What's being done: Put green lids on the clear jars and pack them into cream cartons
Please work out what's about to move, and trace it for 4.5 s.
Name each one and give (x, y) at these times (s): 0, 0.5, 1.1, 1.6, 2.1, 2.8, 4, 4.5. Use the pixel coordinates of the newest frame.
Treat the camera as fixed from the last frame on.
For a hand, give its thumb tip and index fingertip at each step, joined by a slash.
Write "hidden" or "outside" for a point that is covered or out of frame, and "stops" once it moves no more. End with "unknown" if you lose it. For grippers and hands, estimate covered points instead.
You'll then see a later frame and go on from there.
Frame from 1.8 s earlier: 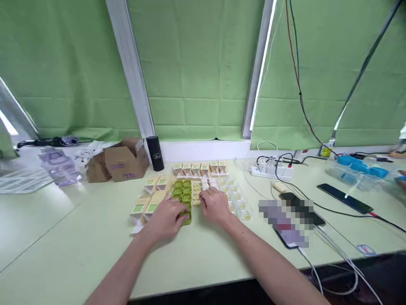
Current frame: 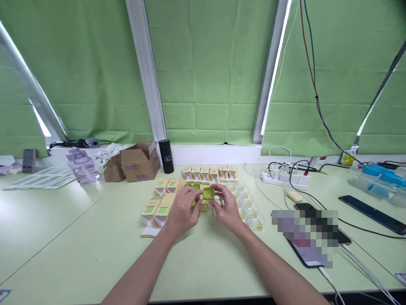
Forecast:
green square lid: (208, 193) (209, 194) (205, 191) (208, 193) (208, 196) (194, 188) (197, 189) (203, 193)
left hand: (199, 200)/(205, 195) (202, 200)/(206, 191) (200, 193)/(200, 189) (203, 194)/(203, 199) (200, 203)/(209, 189) (197, 194)/(192, 181) (202, 196)/(195, 182) (206, 200)/(201, 186)
right hand: (211, 200)/(211, 187) (211, 200)/(213, 186) (210, 201)/(211, 186) (209, 200)/(210, 188) (209, 203)/(207, 189) (214, 207)/(209, 209) (215, 196)/(212, 196) (216, 189)/(214, 189)

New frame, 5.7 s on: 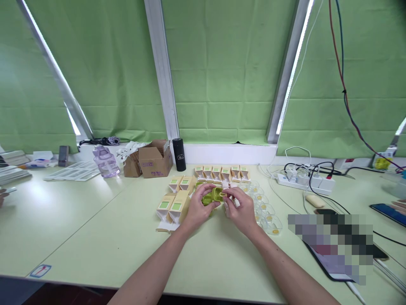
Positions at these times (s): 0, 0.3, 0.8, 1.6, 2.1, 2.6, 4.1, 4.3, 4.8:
left hand: (220, 201)/(216, 188) (220, 204)/(218, 189) (220, 205)/(220, 191) (219, 203)/(219, 189) (221, 203)/(218, 189) (214, 193)/(214, 194) (213, 192)/(213, 196) (213, 192)/(213, 195) (209, 190)/(209, 189)
right hand: (226, 196)/(220, 194) (226, 197)/(220, 195) (225, 197)/(220, 197) (225, 199)/(218, 194) (225, 204)/(219, 187) (224, 199)/(218, 186) (225, 200)/(220, 188) (225, 200)/(221, 187) (227, 199)/(224, 185)

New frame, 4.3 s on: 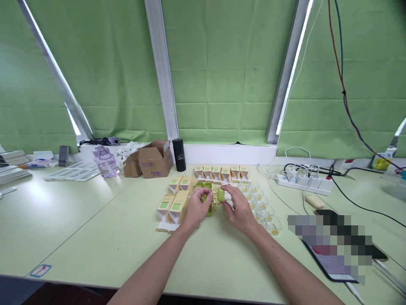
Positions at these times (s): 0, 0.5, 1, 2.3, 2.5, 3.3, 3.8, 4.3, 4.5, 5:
left hand: (212, 193)/(212, 196) (208, 191)/(209, 190) (218, 201)/(218, 187) (216, 200)/(218, 188) (216, 200)/(218, 188) (218, 199)/(218, 188) (216, 199)/(218, 188) (216, 202)/(224, 191) (215, 201)/(220, 190) unknown
right hand: (225, 200)/(221, 188) (227, 199)/(223, 185) (226, 200)/(221, 190) (225, 201)/(218, 195) (225, 201)/(218, 196) (225, 201)/(217, 193) (230, 191)/(227, 193) (225, 193)/(223, 199) (231, 191)/(225, 195) (232, 202)/(231, 203)

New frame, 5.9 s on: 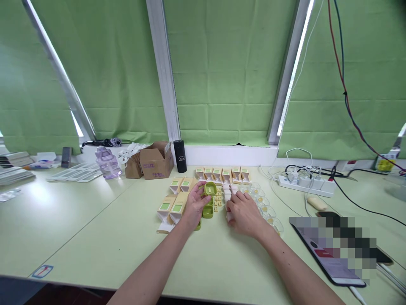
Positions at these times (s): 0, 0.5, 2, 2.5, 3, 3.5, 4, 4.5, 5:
green square lid: (211, 189) hidden (214, 193) (216, 194) (218, 197) (220, 198) (221, 198) (220, 194) (218, 192)
white plastic insert: (229, 216) (226, 199) (229, 192) (227, 193) (226, 196) (226, 197) (227, 197) (226, 194) (222, 195)
right hand: (233, 220)/(230, 212) (225, 197)/(227, 197) (228, 198)/(228, 187) (227, 194)/(226, 190) (225, 196)/(223, 195) (224, 196)/(222, 198) (224, 195)/(220, 190) (225, 194)/(223, 190) (220, 198)/(221, 196)

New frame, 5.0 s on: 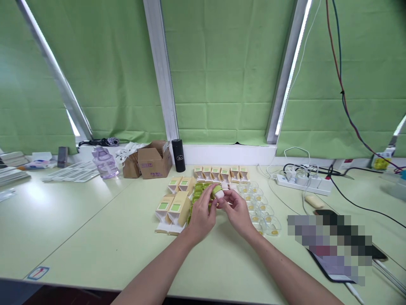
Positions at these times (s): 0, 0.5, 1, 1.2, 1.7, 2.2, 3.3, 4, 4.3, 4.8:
right hand: (219, 197)/(219, 196) (220, 203)/(215, 190) (221, 202)/(214, 192) (221, 201)/(215, 191) (220, 203)/(215, 192) (222, 203)/(215, 190) (223, 204)/(219, 188) (224, 196)/(225, 187) (226, 190)/(226, 188) (225, 190)/(224, 195)

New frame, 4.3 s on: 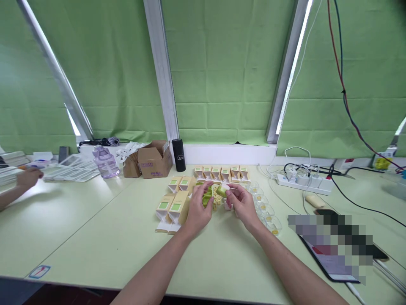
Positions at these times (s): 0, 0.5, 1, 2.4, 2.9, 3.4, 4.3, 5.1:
green square lid: (221, 191) (220, 196) (215, 190) (212, 186) (204, 183) (205, 184) (205, 184) (209, 188)
white plastic insert: (225, 187) hidden hidden hidden (208, 187) (208, 187) (209, 187) hidden
clear jar with yellow spot: hidden hidden hidden (221, 219) (220, 192) (222, 191) (218, 194) (218, 194)
left hand: (214, 196)/(214, 183) (215, 200)/(223, 187) (216, 194)/(213, 185) (212, 190)/(209, 184) (205, 185)/(206, 184) (205, 185)/(206, 185) (205, 185)/(206, 186) (211, 189)/(211, 190)
right hand: (226, 190)/(226, 187) (225, 189)/(224, 194) (233, 195)/(231, 194) (232, 227)/(220, 213) (224, 191)/(223, 181) (228, 186)/(230, 184) (220, 195)/(223, 184) (220, 195)/(222, 185)

